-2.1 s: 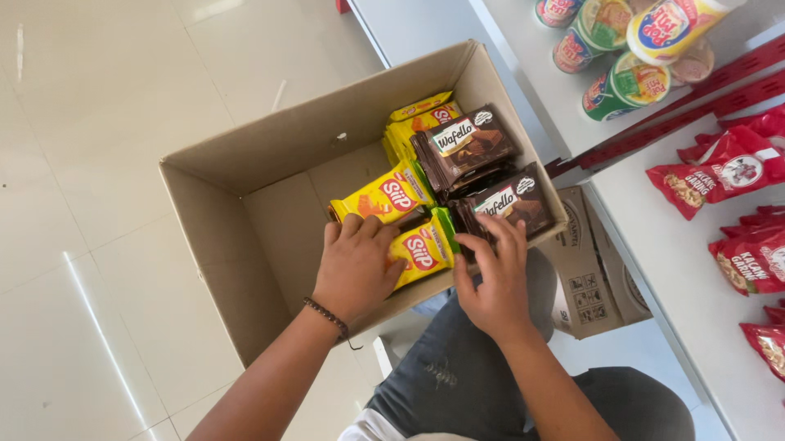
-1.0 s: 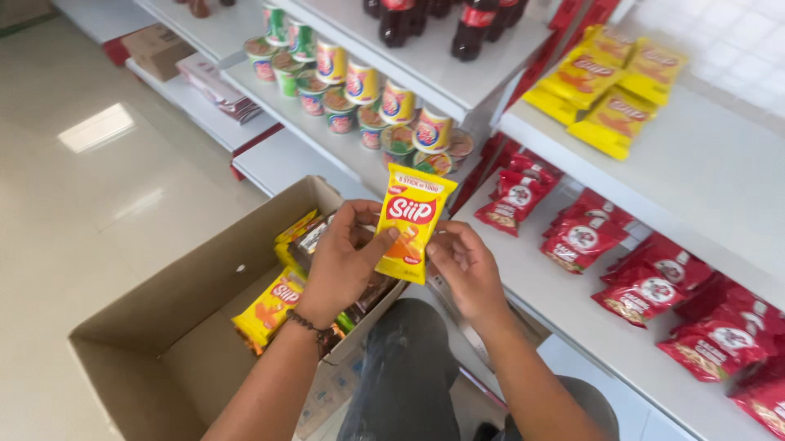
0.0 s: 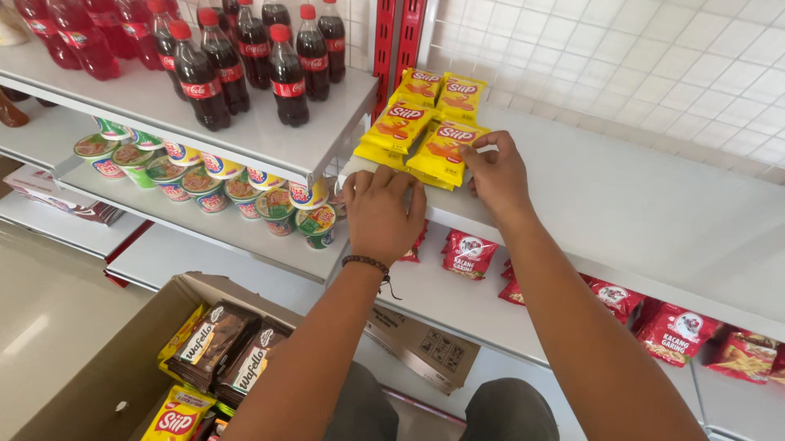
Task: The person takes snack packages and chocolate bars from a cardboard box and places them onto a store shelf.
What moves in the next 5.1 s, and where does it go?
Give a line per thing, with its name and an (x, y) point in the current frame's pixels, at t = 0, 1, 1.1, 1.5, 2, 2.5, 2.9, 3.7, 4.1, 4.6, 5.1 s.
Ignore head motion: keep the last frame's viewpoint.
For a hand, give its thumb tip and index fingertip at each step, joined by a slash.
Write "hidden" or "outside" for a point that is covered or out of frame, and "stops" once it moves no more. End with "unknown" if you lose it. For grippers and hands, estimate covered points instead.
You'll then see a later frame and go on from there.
yellow Siip snack packet: (175, 419) (175, 419) (174, 422) (170, 436) (168, 440) (138, 387) (238, 292) (443, 71) (430, 80) (423, 81) (415, 78)
left hand: (417, 188)/(413, 187) (208, 307)/(225, 298) (169, 362)/(183, 357) outside/(137, 425) outside (113, 421)/(98, 407) (211, 321)/(199, 304) (381, 179)/(382, 178) (379, 181)/(381, 184) (378, 180)/(382, 186) (352, 204)/(351, 184)
right hand: (461, 147)/(474, 144) (500, 135)/(500, 129) unknown

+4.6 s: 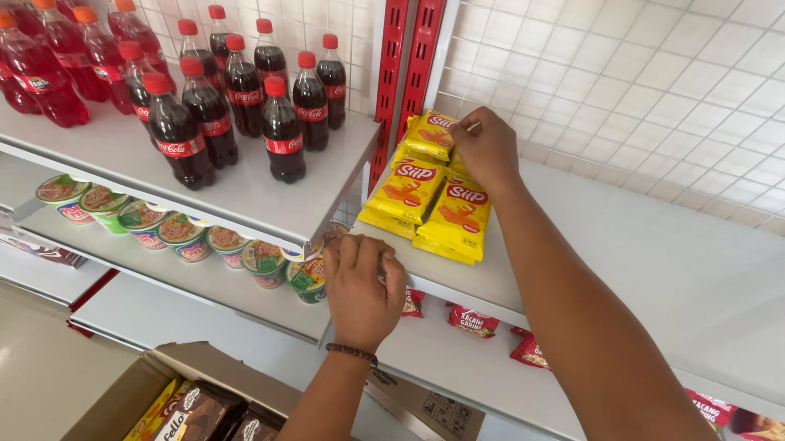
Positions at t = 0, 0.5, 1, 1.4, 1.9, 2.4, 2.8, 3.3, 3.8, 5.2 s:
yellow Siip snack packet: (152, 410) (152, 410) (152, 410) (151, 408) (153, 405) (106, 415) (118, 388) (244, 329) (479, 145) (479, 145)
left hand: (386, 254)/(390, 260) (358, 294)/(356, 269) outside outside (114, 438)/outside outside outside (197, 395)/(208, 368) (398, 233)/(390, 217) (430, 214)/(421, 197)
right hand: (452, 131)/(460, 130) (385, 215)/(389, 217) outside outside outside outside (154, 419)/(160, 366) (257, 368)/(278, 316) (493, 172)/(512, 152) (516, 144)/(520, 146)

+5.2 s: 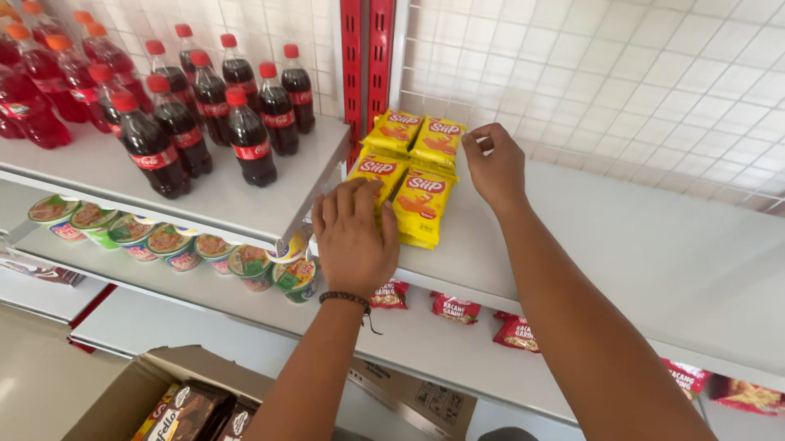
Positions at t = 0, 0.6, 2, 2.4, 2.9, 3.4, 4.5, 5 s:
yellow Siip snack packet: hidden hidden outside (229, 298) (363, 158) (367, 170) hidden hidden
left hand: (386, 203)/(379, 188) (123, 362)/(138, 342) outside (209, 345)/(188, 320) (350, 171)/(337, 158) (352, 163)/(338, 159) outside outside
right hand: (468, 133)/(473, 135) (261, 389)/(256, 381) outside/(205, 437) (251, 333)/(261, 295) (392, 189)/(382, 165) (395, 188)/(391, 173) outside/(204, 421) outside/(199, 417)

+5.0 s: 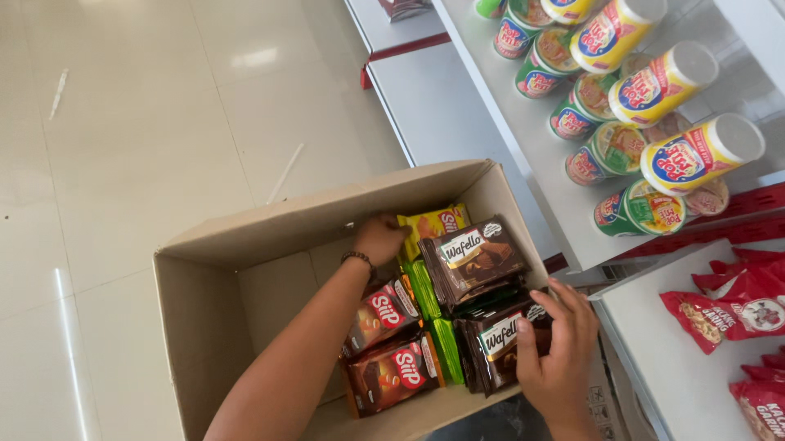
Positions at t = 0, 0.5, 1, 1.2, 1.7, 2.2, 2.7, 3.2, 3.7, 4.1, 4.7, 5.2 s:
yellow Siip snack packet: (433, 228) (433, 213) (715, 280) outside outside outside outside stops
yellow Siip snack packet: hidden hidden hidden hidden hidden hidden hidden hidden (436, 238) (433, 231) (432, 227) (499, 213)
left hand: (409, 230)/(403, 243) (403, 209)/(398, 214) (624, 295)/(629, 258) outside outside outside outside outside (402, 237)/(400, 252) (419, 240)/(411, 246) (417, 228)/(399, 218) (458, 243)/(446, 206)
right hand: (524, 322)/(533, 296) (535, 333)/(542, 303) (740, 358)/(764, 309) outside outside outside outside outside (563, 365)/(564, 330) (528, 341)/(536, 306) (529, 341)/(532, 312) (557, 314)/(555, 279)

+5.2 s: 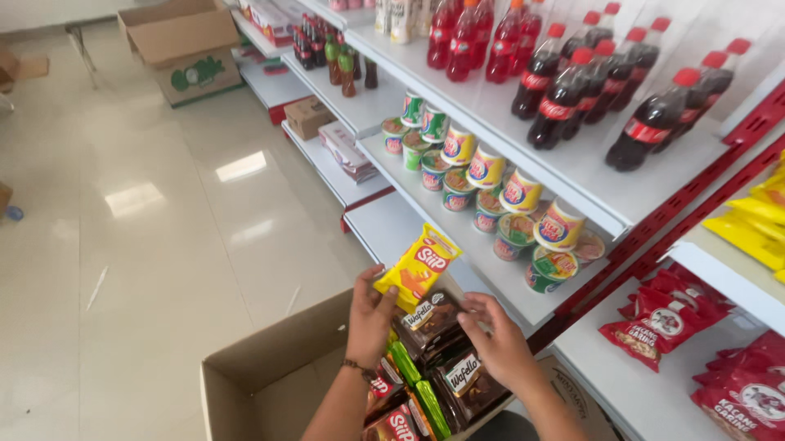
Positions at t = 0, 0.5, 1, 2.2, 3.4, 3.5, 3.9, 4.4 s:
yellow Siip snack packet: (417, 267) (573, 259) outside outside hidden hidden hidden hidden
yellow Siip snack packet: hidden hidden hidden hidden (403, 310) (403, 309) (389, 307) (376, 282)
left hand: (396, 288)/(386, 271) (561, 293)/(545, 280) outside outside (388, 314)/(389, 323) (388, 315)/(390, 324) (377, 312)/(373, 321) (358, 302)/(353, 308)
right hand: (464, 317)/(464, 301) (597, 280)/(600, 263) outside outside (495, 338)/(502, 323) (495, 338)/(503, 322) (492, 340)/(498, 321) (480, 326)/(486, 304)

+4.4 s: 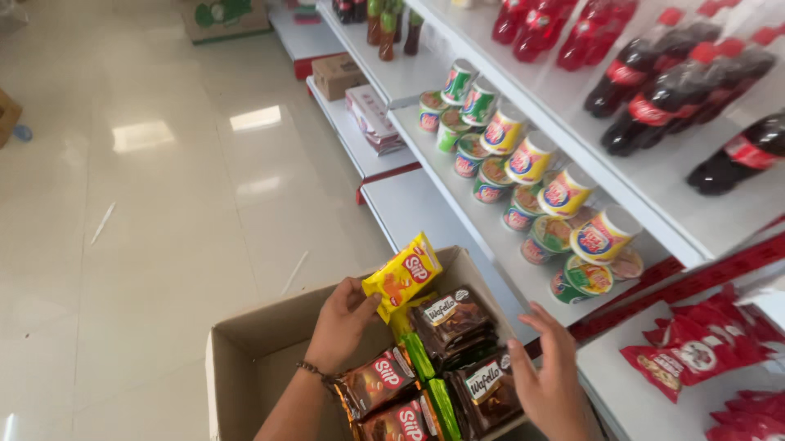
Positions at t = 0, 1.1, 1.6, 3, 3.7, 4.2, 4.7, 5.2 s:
yellow Siip snack packet: (402, 277) outside outside outside outside hidden hidden hidden
left hand: (380, 295)/(374, 300) outside outside outside outside (384, 312)/(382, 316) (394, 311)/(391, 316) (392, 303)/(382, 310)
right hand: (510, 343)/(517, 318) outside outside outside outside (574, 356)/(573, 342) (506, 351)/(518, 331) (499, 346)/(509, 323)

